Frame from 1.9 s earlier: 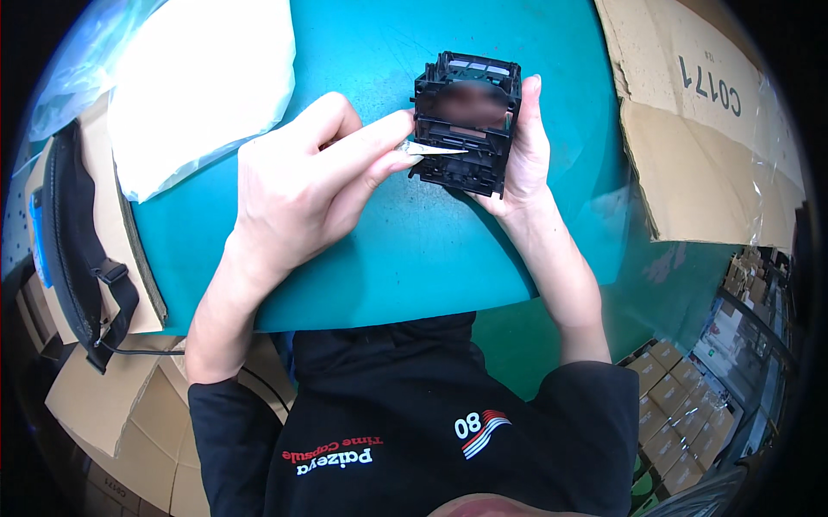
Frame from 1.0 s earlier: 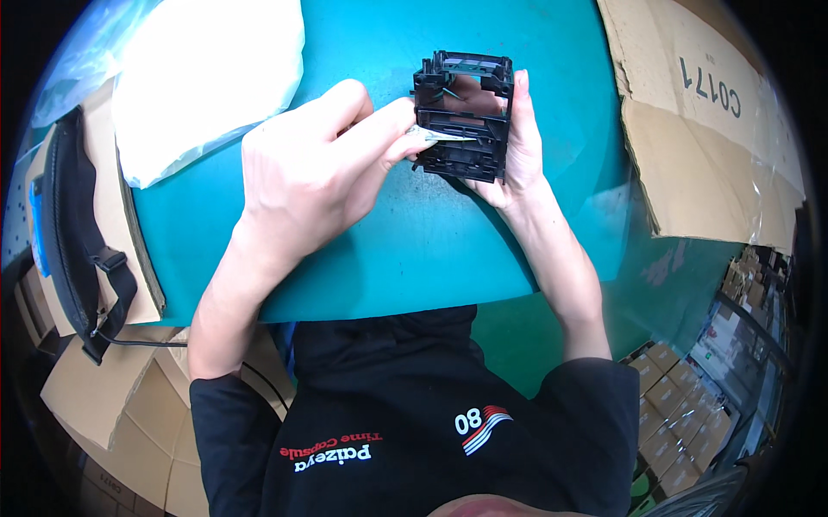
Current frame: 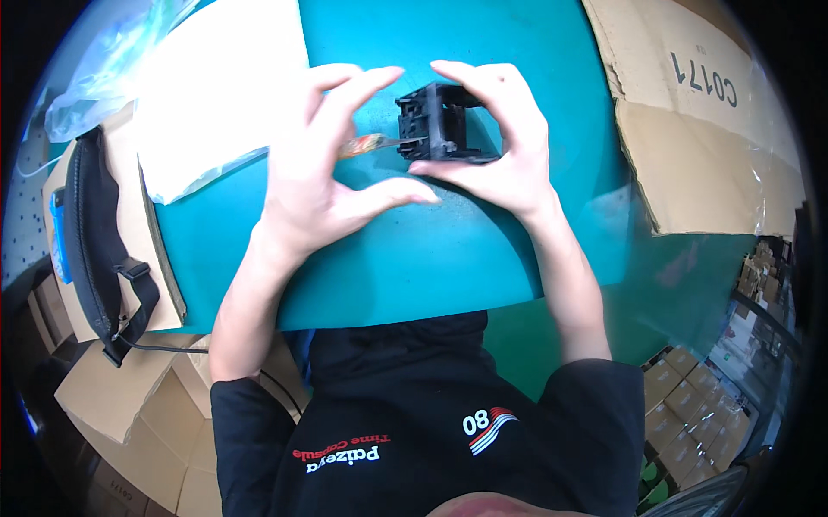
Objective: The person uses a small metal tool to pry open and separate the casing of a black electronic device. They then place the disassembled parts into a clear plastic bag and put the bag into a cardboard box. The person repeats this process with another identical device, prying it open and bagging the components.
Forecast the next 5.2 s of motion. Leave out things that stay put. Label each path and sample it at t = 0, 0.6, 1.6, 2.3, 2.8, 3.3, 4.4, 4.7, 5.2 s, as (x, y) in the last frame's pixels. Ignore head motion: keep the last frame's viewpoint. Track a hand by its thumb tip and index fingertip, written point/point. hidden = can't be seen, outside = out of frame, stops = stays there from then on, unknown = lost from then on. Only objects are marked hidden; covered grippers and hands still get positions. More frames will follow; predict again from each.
black plastic device casing: (442, 124) (457, 158) (458, 155) (460, 84) (481, 63) stops
small knife with red handle: (362, 145) (368, 208) (344, 201) (358, 147) (375, 145) stops
clear plastic bag: hidden hidden hidden hidden hidden (253, 170) (399, 104) (427, 130) (413, 134)
left hand: (427, 189)/(402, 80) (412, 213)/(423, 152) (406, 221)/(399, 130) (373, 142)/(364, 137) (244, 85)/(234, 71) (248, 96)/(243, 71) (325, 103)/(327, 109) (423, 179)/(390, 175) (398, 155)/(371, 118)
right hand: (421, 161)/(434, 68) (443, 202)/(487, 86) (440, 191)/(481, 90) (444, 117)/(487, 49) (476, 95)/(505, 41) (499, 87)/(552, 43) (482, 86)/(532, 54) (395, 194)/(416, 146) (446, 140)/(460, 132)

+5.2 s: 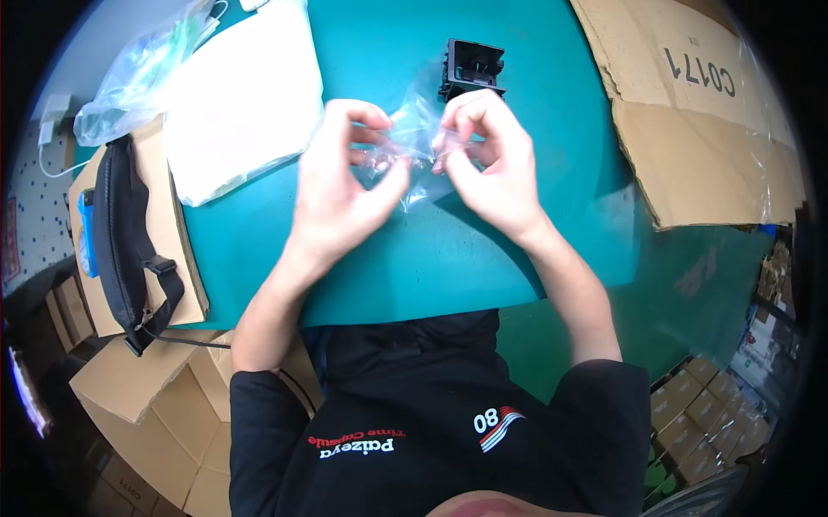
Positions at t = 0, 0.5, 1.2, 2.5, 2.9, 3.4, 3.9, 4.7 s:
black plastic device casing: (472, 70) (472, 70) (472, 70) (435, 133) (409, 112) (386, 92) (473, 77) (446, 134)
clear plastic bag: (415, 142) (413, 127) (545, 66) (455, 75) (421, 69) (397, 78) (470, 72) (443, 130)
left hand: (403, 162)/(377, 129) (399, 138)/(388, 99) (443, 137)/(444, 49) (410, 157)/(426, 94) (403, 140)/(375, 94) (417, 123)/(348, 88) (436, 162)/(436, 166) (378, 97)/(370, 94)
right hand: (446, 147)/(457, 138) (444, 132)/(453, 128) (579, 72)/(576, 28) (471, 96)/(459, 63) (459, 115)/(459, 85) (391, 176)/(401, 149) (484, 77)/(502, 101) (514, 114)/(480, 68)

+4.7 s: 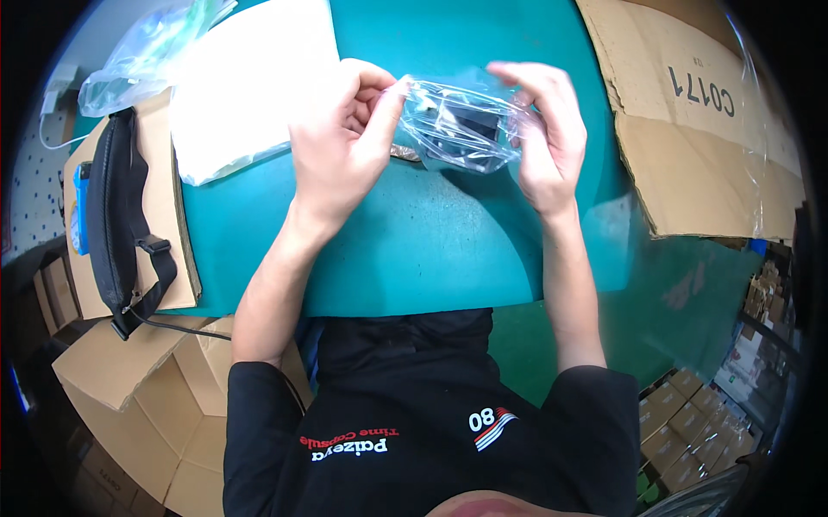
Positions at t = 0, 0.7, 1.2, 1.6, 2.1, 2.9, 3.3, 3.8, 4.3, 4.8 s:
black plastic device casing: (461, 131) (456, 122) (464, 121) (464, 110) (446, 70) (491, 103) (288, 432) (185, 350) (206, 315) hidden
clear plastic bag: (459, 125) (450, 111) (461, 113) (461, 104) (440, 69) (482, 101) (292, 425) (186, 348) (207, 314) hidden
left hand: (400, 88)/(392, 84) (387, 107)/(388, 73) (438, 156)/(454, 127) (437, 143)/(442, 112) (427, 113)/(424, 94) (452, 130)/(441, 116) (264, 416)/(262, 404) (172, 356)/(178, 349) (196, 303)/(201, 299) (175, 327)/(168, 324)
right hand: (527, 117)/(500, 70) (470, 112)/(460, 105) (473, 138)/(485, 100) (453, 151)/(450, 109) (496, 97)/(500, 54) (490, 158)/(521, 55) (525, 96)/(517, 73) (510, 94)/(501, 81) (510, 94)/(500, 83) (485, 91)/(484, 85)

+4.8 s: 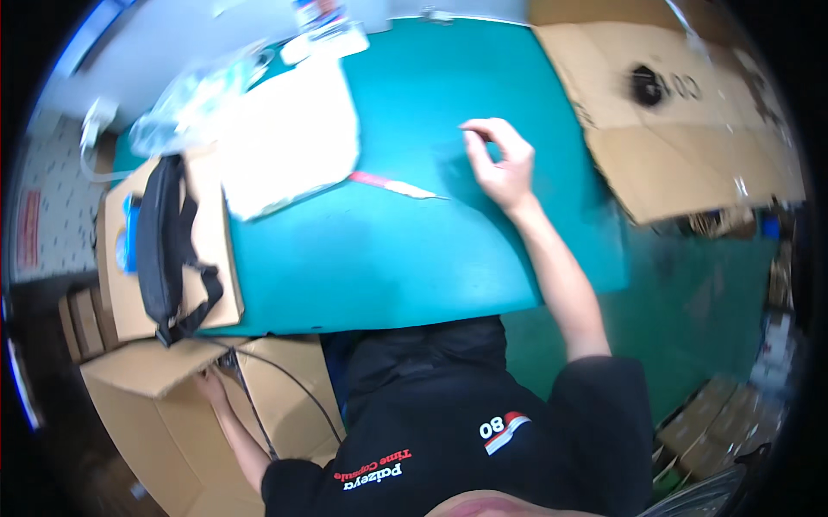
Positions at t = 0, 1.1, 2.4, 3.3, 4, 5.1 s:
small knife with red handle: (399, 187) (399, 187) (406, 192) (411, 254) stops
black plastic device casing: (646, 85) (646, 85) (450, 228) stops
right hand: (469, 134)/(467, 129) (444, 115)/(447, 105) (456, 249)/(476, 219) (418, 258)/(439, 204) stops

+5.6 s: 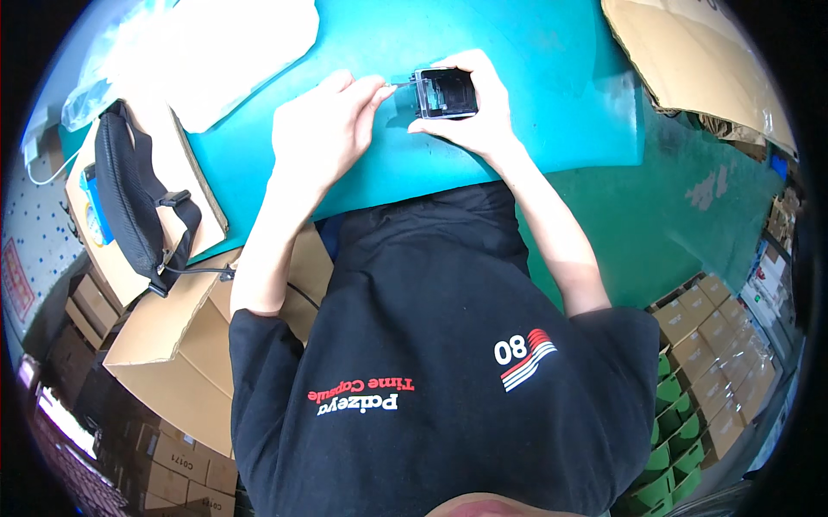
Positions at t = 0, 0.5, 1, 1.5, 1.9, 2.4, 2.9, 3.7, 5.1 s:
small knife with red handle: (393, 85) (395, 81) (390, 84) (402, 120) (387, 73) (409, 111) (410, 123) (407, 137) (369, 145)
black plastic device casing: (445, 94) (445, 93) (446, 93) (446, 92) (446, 90) (444, 148) (447, 162) (457, 161) (452, 157)
left hand: (388, 94)/(379, 90) (386, 90)/(380, 82) (381, 90)/(376, 82) (392, 128)/(389, 119) (382, 80)/(379, 72) (393, 125)/(408, 98) (391, 138)/(407, 108) (386, 157)/(396, 123) (410, 139)/(414, 122)
right hand: (408, 127)/(437, 66) (410, 125)/(439, 65) (410, 127)/(439, 66) (411, 127)/(439, 65) (413, 127)/(441, 63) (508, 157)/(431, 88) (526, 162)/(422, 98) (557, 173)/(422, 94) (405, 225)/(460, 107)

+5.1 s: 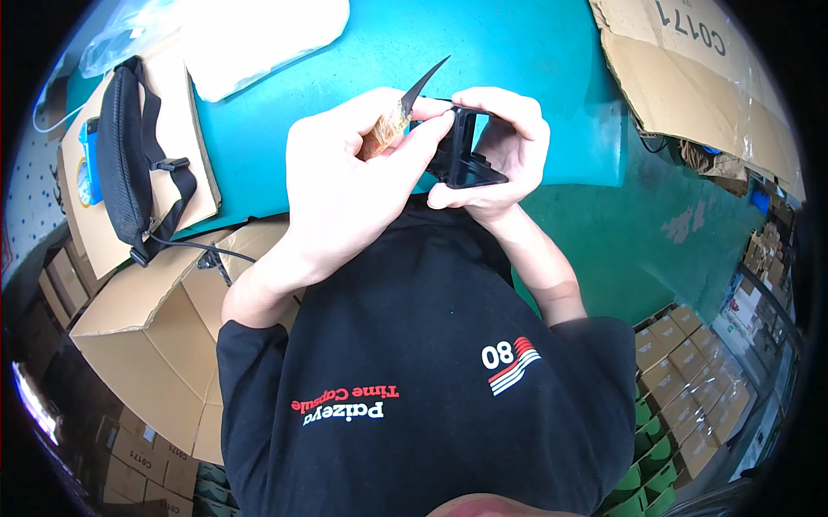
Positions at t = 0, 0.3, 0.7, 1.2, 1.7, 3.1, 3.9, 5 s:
small knife with red handle: (391, 125) (385, 123) (382, 121) (399, 133) (444, 159) (424, 147) (426, 158) (433, 161)
black plastic device casing: (463, 146) (460, 142) (463, 139) (483, 145) (490, 158) (508, 151) (467, 129) (467, 132)
left hand: (429, 124)/(434, 110) (427, 127)/(425, 113) (440, 126)/(438, 112) (416, 145)/(411, 138) (403, 179)/(409, 157) (372, 169)/(386, 138) (407, 164)/(425, 126) (417, 169)/(418, 136)
right hand: (408, 209)/(475, 104) (404, 205)/(475, 101) (406, 201)/(482, 98) (519, 211)/(512, 81) (497, 265)/(532, 105) (544, 248)/(535, 90) (530, 76)/(440, 91) (526, 71)/(428, 93)

